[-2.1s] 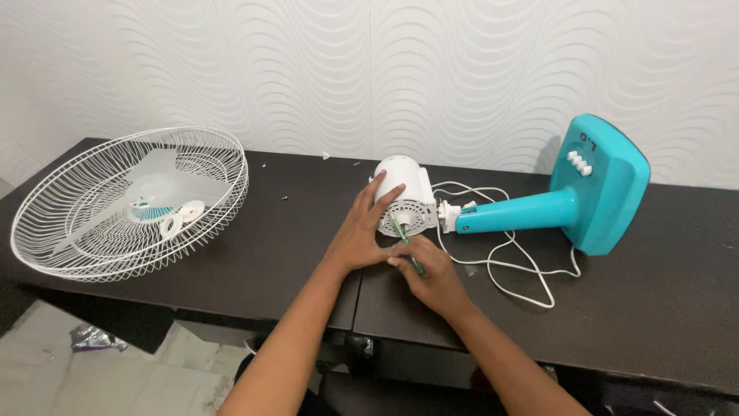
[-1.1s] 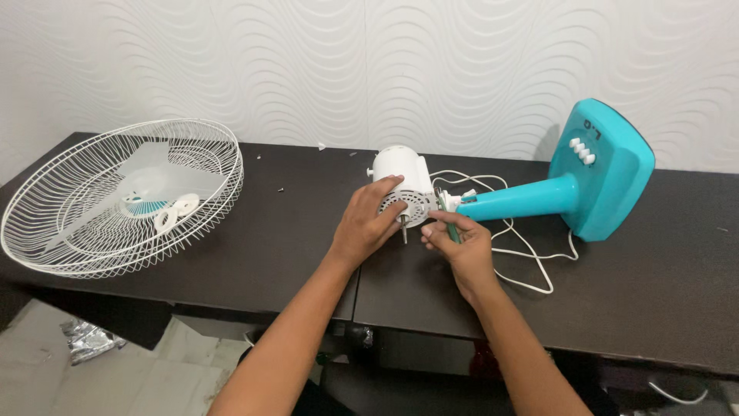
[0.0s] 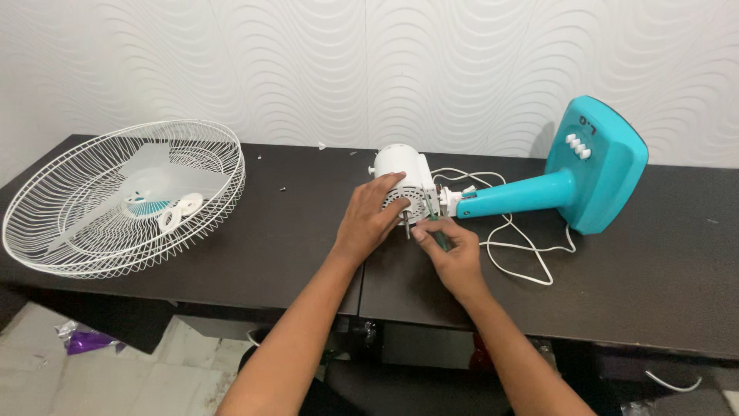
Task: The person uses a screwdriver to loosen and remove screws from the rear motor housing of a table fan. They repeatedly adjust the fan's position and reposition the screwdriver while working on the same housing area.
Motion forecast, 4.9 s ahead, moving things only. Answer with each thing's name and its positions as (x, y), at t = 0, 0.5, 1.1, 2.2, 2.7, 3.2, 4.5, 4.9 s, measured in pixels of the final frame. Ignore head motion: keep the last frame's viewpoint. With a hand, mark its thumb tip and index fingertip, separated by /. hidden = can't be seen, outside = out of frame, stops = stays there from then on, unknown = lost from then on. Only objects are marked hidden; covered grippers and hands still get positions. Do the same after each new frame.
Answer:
teal table fan body with white motor: (515, 196) (511, 196) (509, 194) (516, 194) (517, 196) (510, 198) (539, 195) (524, 197)
green screwdriver: (434, 220) (376, 210) (375, 187) (375, 182) (414, 136) (415, 125) (500, 166) (499, 181)
left hand: (402, 217)/(405, 203) (398, 211)/(403, 193) (403, 207)/(409, 188) (400, 200)/(402, 168) (414, 216)/(375, 160) (410, 216)/(378, 164) (407, 218)/(389, 168) (406, 216)/(389, 166)
right hand: (416, 234)/(414, 230) (367, 233)/(377, 224) (361, 208)/(373, 204) (358, 206)/(370, 201) (399, 151)/(398, 160) (412, 124)/(403, 146) (467, 181)/(472, 176) (466, 196)/(471, 184)

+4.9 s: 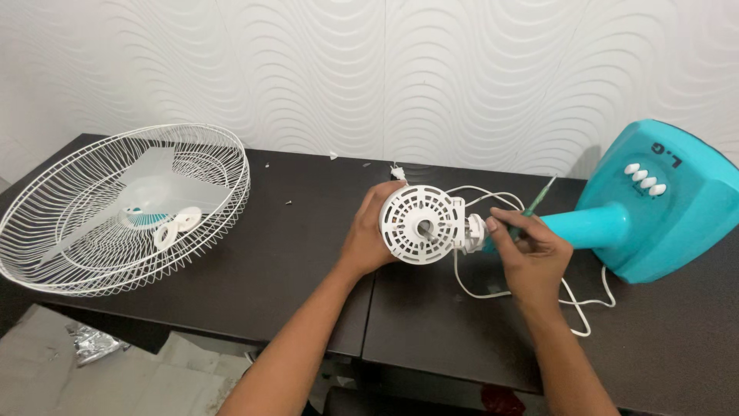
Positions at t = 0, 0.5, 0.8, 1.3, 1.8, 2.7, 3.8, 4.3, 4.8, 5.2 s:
teal table fan body with white motor: (561, 229) (564, 231) (578, 226) (468, 194) (456, 190) (476, 197) (467, 199) stops
green screwdriver: (531, 207) (526, 210) (555, 195) (511, 124) (525, 171) outside (726, 68) outside (711, 76) (684, 88)
left hand: (419, 239)/(403, 183) (419, 236)/(405, 184) (415, 234)/(398, 183) (381, 121)/(396, 17) (458, 89)/outside (481, 210)/(455, 149) (521, 86)/(464, 51) (511, 16)/(512, 58) (491, 32)/(493, 66) (496, 33)/(497, 72)
right hand: (491, 222)/(498, 208) (483, 227)/(487, 219) (512, 208)/(519, 206) (486, 145)/(482, 142) (504, 167)/(494, 160) (660, 105)/(651, 94) (617, 84)/(631, 87) (629, 103)/(653, 101) (609, 102)/(624, 97) (585, 116)/(606, 110)

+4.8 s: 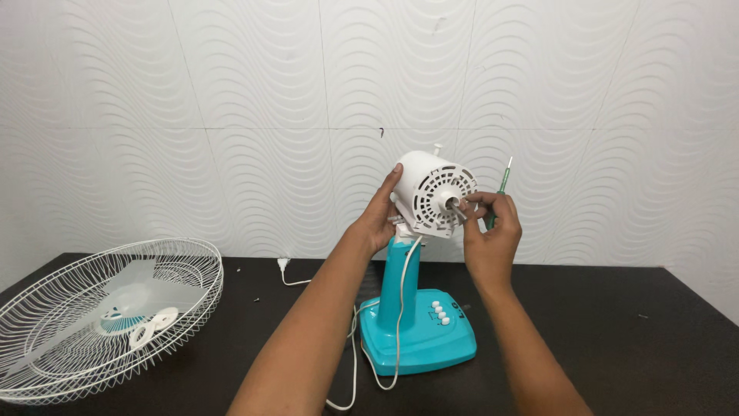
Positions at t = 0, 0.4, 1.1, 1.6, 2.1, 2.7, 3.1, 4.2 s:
teal table fan body with white motor: (401, 270) (402, 272) (406, 282) (402, 287) stops
green screwdriver: (502, 190) (494, 195) (492, 199) (499, 199) (506, 182) (501, 180) (490, 164) (482, 164)
left hand: (397, 168)/(409, 184) (402, 167)/(413, 188) (450, 237)/(423, 158) (456, 238)/(416, 162) (456, 237)/(411, 165) (456, 240)/(415, 162) (453, 239)/(414, 165) (448, 236)/(413, 165)
right hand: (462, 204)/(468, 201) (452, 211)/(462, 208) (451, 213)/(461, 208) (455, 212)/(464, 207) (466, 196)/(469, 185) (464, 196)/(466, 183) (454, 188)/(459, 177) (443, 189)/(447, 178)

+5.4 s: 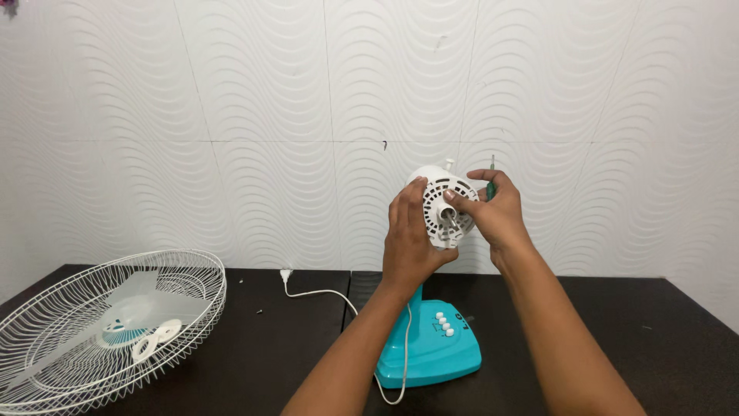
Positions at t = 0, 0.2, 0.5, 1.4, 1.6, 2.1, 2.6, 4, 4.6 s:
green screwdriver: (491, 185) (487, 186) (487, 187) (484, 218) (483, 216) (482, 218) (480, 214) (461, 201) (459, 201)
right hand: (445, 196)/(469, 176) (447, 198)/(466, 181) (446, 197)/(463, 182) (475, 214)/(469, 203) (473, 214)/(465, 205) (471, 211)/(464, 204) (469, 210)/(464, 204) (454, 205)/(467, 199) (454, 210)/(470, 210)

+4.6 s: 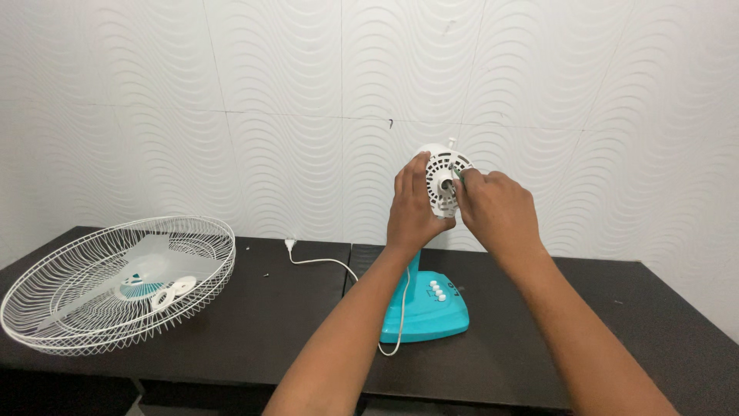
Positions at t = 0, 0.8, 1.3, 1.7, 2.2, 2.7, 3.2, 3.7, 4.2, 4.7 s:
right hand: (457, 183)/(471, 185) (460, 178)/(482, 185) (464, 183)/(486, 186) (470, 190)/(479, 176) (465, 182)/(492, 199) (463, 184)/(486, 195) (467, 180)/(487, 185) (474, 186)/(483, 178) (463, 180)/(480, 177) (461, 184)/(476, 190)

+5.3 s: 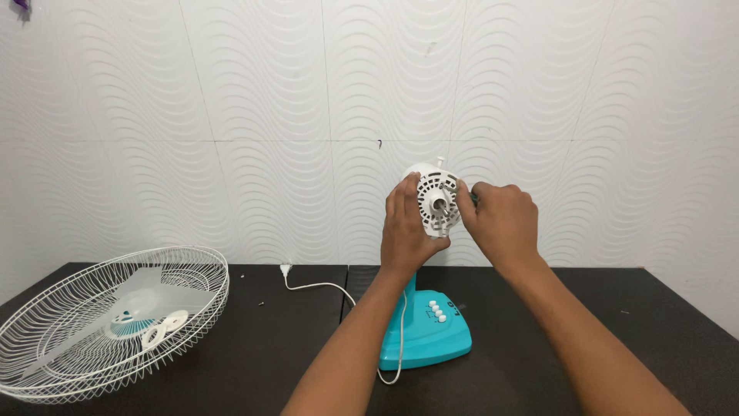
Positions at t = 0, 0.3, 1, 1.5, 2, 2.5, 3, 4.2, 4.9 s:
teal table fan body with white motor: (410, 291) (411, 291) (409, 291) (409, 293) (410, 291) (409, 292) (410, 293) (409, 276) (409, 276)
green screwdriver: (471, 195) (462, 193) (457, 194) (471, 205) (456, 197) (459, 197) (461, 204) (347, 333) (318, 349)
left hand: (444, 240)/(415, 174) (446, 240)/(416, 174) (445, 238)/(417, 174) (446, 239)/(416, 174) (446, 237)/(417, 173) (444, 237)/(419, 173) (447, 241)/(418, 176) (297, 324)/(293, 311) (258, 304)/(261, 288)
right hand: (455, 187)/(475, 210) (458, 202)/(475, 196) (464, 207)/(468, 204) (458, 200)/(466, 198) (469, 211)/(464, 200) (454, 198)/(456, 205) (462, 199)/(453, 206) (358, 345)/(360, 342) (323, 359)/(329, 348)

